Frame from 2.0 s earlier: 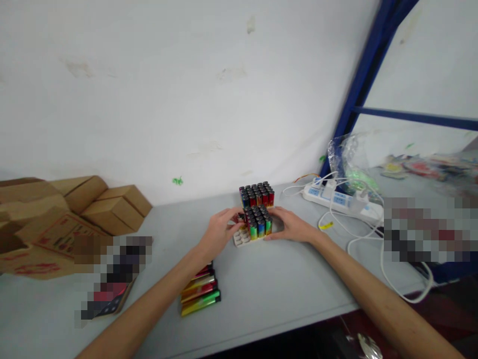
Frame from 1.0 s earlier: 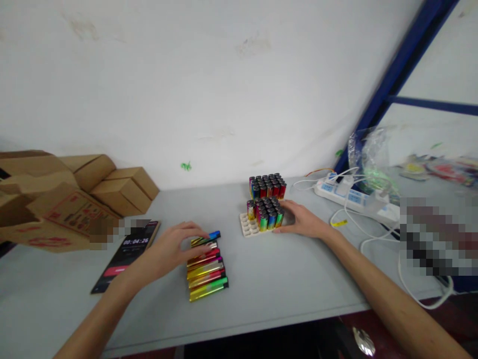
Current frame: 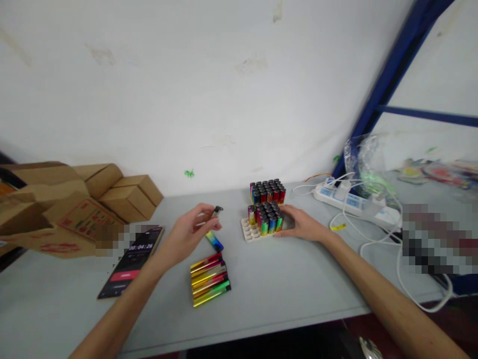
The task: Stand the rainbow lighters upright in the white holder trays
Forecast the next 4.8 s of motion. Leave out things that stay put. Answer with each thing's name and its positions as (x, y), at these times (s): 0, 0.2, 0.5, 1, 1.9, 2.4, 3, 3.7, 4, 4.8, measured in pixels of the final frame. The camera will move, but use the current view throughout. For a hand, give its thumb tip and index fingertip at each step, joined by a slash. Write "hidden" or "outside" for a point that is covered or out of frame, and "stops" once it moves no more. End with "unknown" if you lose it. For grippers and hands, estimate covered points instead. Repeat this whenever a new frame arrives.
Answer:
silver-gold lighter: (211, 216) (230, 206) (231, 214) (223, 221) (250, 218) stops
blue-gold lighter: (214, 240) (214, 240) (214, 240) (214, 240) (214, 240) (214, 240) (214, 240) (221, 220) (232, 210) (217, 223)
left hand: (218, 220)/(215, 217) (236, 206)/(234, 204) (237, 206)/(236, 214) (234, 217)/(222, 231) (256, 216)/(253, 213) (259, 221)/(256, 217) (218, 226)/(213, 222) (227, 222)/(225, 220) (240, 214)/(241, 213) (229, 218)/(220, 231)

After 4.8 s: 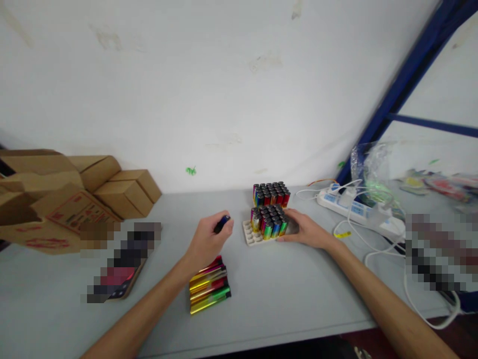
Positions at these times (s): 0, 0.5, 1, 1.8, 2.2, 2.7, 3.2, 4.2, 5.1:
blue-gold lighter: (221, 224) (248, 218) (258, 222) stops
red-gold lighter: (211, 263) (211, 263) (211, 263) (211, 263) (211, 263) (209, 266) (224, 220) (221, 229) (250, 225)
left hand: (232, 220)/(223, 233) (256, 222)/(258, 217) (263, 228)/(261, 220) (260, 228)/(267, 212) (261, 233)/(253, 214) (219, 259)/(216, 255) (231, 223)/(229, 220) (232, 225)/(222, 239) (258, 230)/(258, 224)

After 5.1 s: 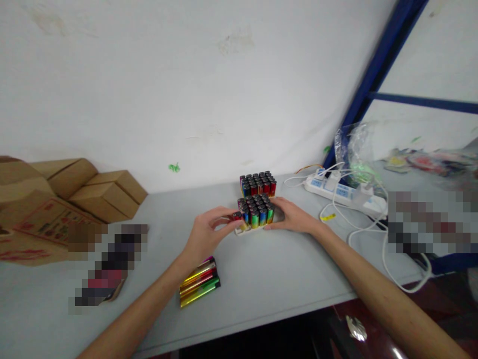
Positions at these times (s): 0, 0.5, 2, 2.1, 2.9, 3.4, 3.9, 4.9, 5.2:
red-gold lighter: (233, 217) (247, 218) (247, 224) stops
purple-gold lighter: (199, 270) (199, 270) (208, 236) (208, 232) (210, 236) stops
silver-gold lighter: (198, 277) (198, 277) (209, 242) (208, 238) (203, 223) (205, 221) (227, 207) (235, 213) (234, 212)
red-gold lighter: (199, 285) (199, 285) (212, 249) stops
green-gold lighter: (200, 293) (200, 293) (212, 255) stops
left hand: (242, 222)/(242, 216) (250, 225)/(246, 213) (217, 242)/(223, 231) (213, 235)/(219, 223) (207, 208)/(204, 231) (207, 204)/(215, 224) (231, 202)/(229, 204) (241, 216)/(232, 215) (220, 227)/(218, 223)

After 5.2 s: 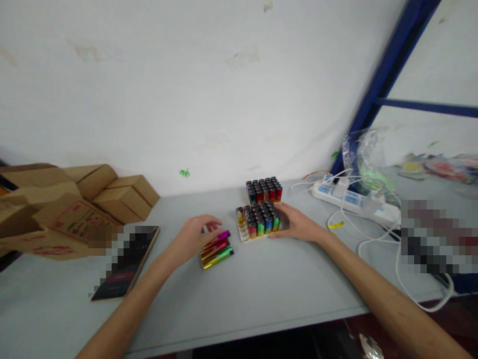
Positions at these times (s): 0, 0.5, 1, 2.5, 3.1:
purple-gold lighter: (217, 239) (216, 209) (199, 218) (239, 217) (240, 221)
left hand: (227, 231)/(225, 227) (222, 213)/(220, 211) (208, 217)/(201, 231) (241, 221)/(243, 214) (220, 229)/(215, 223)

